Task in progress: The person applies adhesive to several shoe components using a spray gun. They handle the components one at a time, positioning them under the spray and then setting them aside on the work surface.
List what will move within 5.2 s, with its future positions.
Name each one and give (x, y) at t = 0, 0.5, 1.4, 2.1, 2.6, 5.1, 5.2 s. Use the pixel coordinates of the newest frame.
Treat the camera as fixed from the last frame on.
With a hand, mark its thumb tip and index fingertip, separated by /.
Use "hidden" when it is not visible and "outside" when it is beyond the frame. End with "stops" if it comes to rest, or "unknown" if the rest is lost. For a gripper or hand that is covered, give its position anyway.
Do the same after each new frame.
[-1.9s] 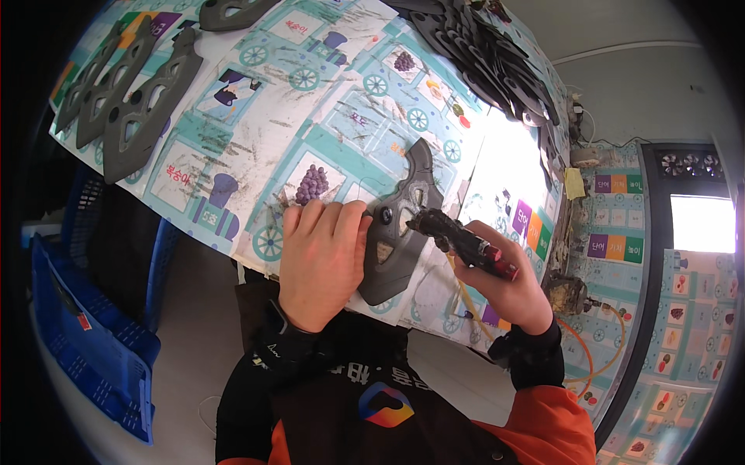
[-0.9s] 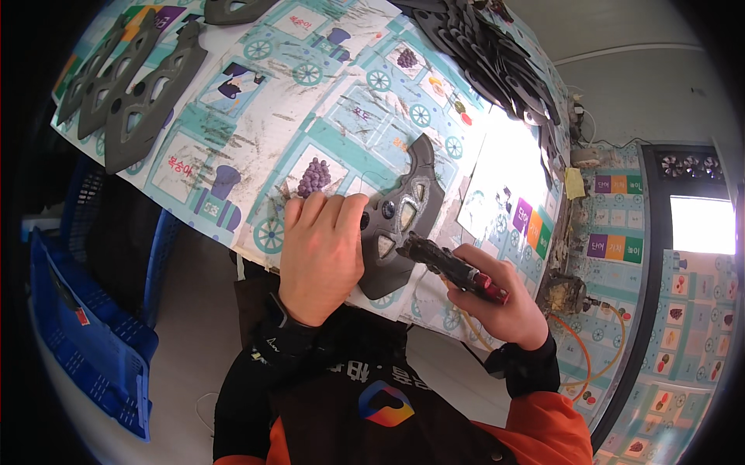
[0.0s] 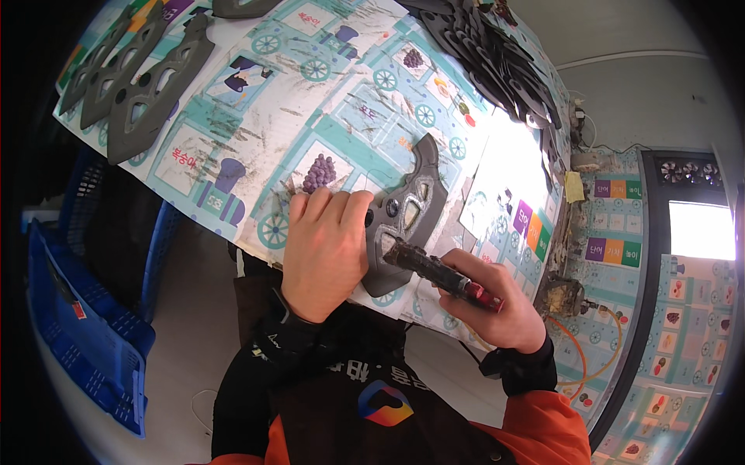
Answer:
grey shoe component with cut-outs: (405, 219) (407, 214) outside outside outside stops
black and red spray gun: (442, 274) (462, 284) (466, 259) (477, 263) (476, 247) hidden (492, 231)
right hand: (448, 300)/(440, 275) (467, 312)/(461, 281) (467, 280)/(491, 263) (475, 274)/(493, 263) (469, 258)/(497, 249) (482, 259)/(507, 246) (489, 261)/(503, 251)

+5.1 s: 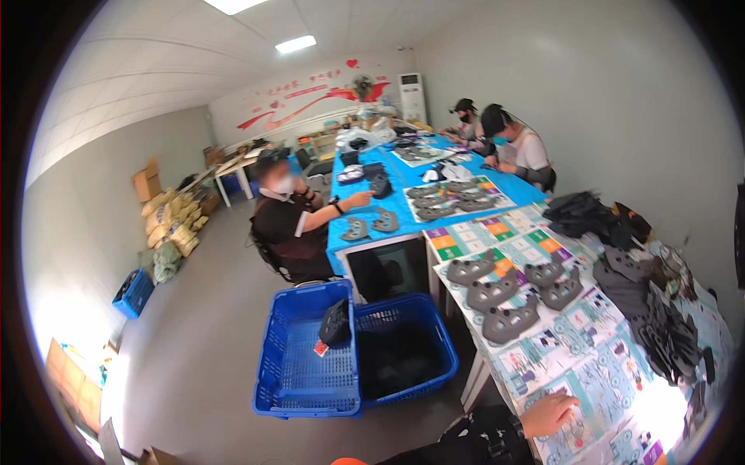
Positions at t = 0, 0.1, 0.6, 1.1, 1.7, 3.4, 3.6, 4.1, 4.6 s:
left hand: (568, 410)/(574, 403) (571, 410)/(577, 402) (569, 409)/(574, 402) (566, 411)/(572, 404) (552, 358)/(556, 347) (568, 440)/(580, 421) (538, 407)/(546, 392) (524, 406)/(522, 351) (528, 325)/(501, 253)

